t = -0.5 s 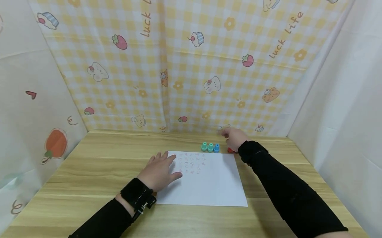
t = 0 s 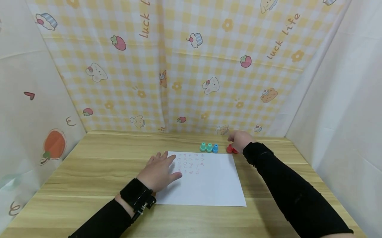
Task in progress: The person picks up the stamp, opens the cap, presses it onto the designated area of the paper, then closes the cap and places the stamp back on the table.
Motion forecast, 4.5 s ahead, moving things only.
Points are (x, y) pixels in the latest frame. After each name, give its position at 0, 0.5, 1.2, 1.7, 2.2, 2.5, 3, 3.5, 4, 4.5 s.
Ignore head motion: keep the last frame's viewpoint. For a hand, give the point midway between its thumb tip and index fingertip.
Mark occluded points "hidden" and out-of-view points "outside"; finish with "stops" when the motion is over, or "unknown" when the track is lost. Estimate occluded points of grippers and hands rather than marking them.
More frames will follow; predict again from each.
red stamp: (230, 149) (230, 149) (229, 149) (229, 149) (227, 147) (221, 149) (209, 153) (200, 157) (194, 160) (190, 162)
red stamp cap: (229, 152) (229, 152) (229, 152) (229, 152) (226, 150) (219, 151) (206, 155) (197, 158) (191, 162) (187, 163)
right hand: (229, 144) (228, 145) (227, 147) (227, 147) (225, 145) (218, 147) (207, 152) (198, 155) (192, 158) (189, 161)

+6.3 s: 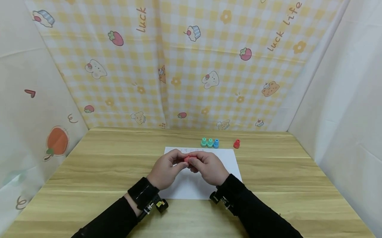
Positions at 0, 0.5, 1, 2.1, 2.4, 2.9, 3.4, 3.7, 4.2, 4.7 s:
red stamp: (188, 159) (189, 158) (190, 159) (187, 158) (188, 158) (187, 159) (188, 158) (187, 158) (189, 157) (201, 150)
red stamp cap: (185, 160) (185, 159) (186, 159) (184, 159) (185, 159) (184, 159) (185, 160) (184, 160) (183, 158) (177, 151)
left hand: (186, 162) (187, 161) (186, 164) (186, 165) (186, 164) (185, 165) (188, 163) (186, 163) (184, 160) (177, 152)
right hand: (184, 161) (183, 160) (183, 161) (182, 161) (182, 160) (182, 161) (183, 160) (182, 160) (185, 156) (198, 149)

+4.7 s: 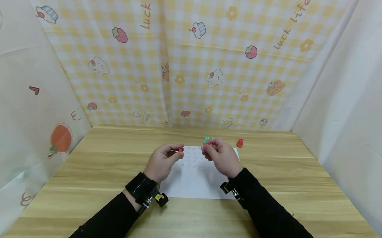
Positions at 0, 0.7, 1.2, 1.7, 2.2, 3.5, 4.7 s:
red stamp: (205, 149) (209, 152) (208, 157) (207, 159) stops
right hand: (202, 148) (205, 153) (205, 157) (204, 160) stops

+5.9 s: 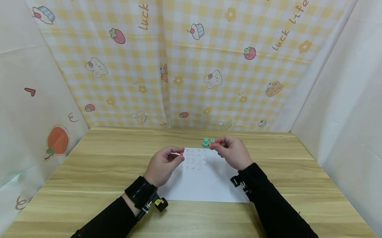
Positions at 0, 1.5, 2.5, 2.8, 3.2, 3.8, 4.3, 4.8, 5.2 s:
red stamp: (214, 145) (195, 160) (194, 162) (193, 162) (193, 163) (193, 165) (193, 165) (198, 159) (220, 144)
red stamp cap: (181, 154) (190, 160) (190, 162) (190, 162) (190, 163) (189, 164) (189, 166) (195, 161) (218, 147)
left hand: (182, 155) (190, 162) (190, 164) (190, 165) (191, 165) (190, 167) (190, 168) (190, 163) (183, 164)
right hand: (211, 147) (194, 163) (192, 165) (192, 166) (192, 166) (191, 167) (191, 169) (197, 160) (219, 142)

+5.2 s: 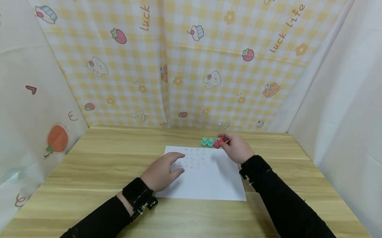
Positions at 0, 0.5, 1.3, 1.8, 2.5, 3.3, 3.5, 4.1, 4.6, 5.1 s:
red stamp cap: (216, 146) (223, 144) (223, 146) stops
red stamp: hidden hidden hidden hidden hidden (236, 144) (237, 144) (235, 143) (229, 142) (222, 146)
left hand: (182, 163) (177, 160) (174, 161) unknown
right hand: (217, 141) (223, 139) (223, 141) (221, 142) (227, 139) (236, 142) (237, 142) (236, 141) (231, 142) (223, 146)

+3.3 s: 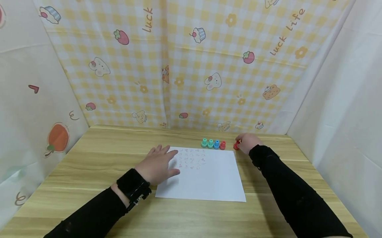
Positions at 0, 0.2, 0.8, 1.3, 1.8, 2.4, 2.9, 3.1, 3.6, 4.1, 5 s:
red stamp: (236, 145) (237, 145) (235, 144) (229, 143) (223, 147) (214, 153) (207, 158) (204, 160) (201, 162) (196, 164) (190, 168)
right hand: (236, 143) (237, 143) (235, 142) (231, 143) (223, 147) (214, 155) (207, 159) (205, 161) (202, 163) (197, 166) (191, 169)

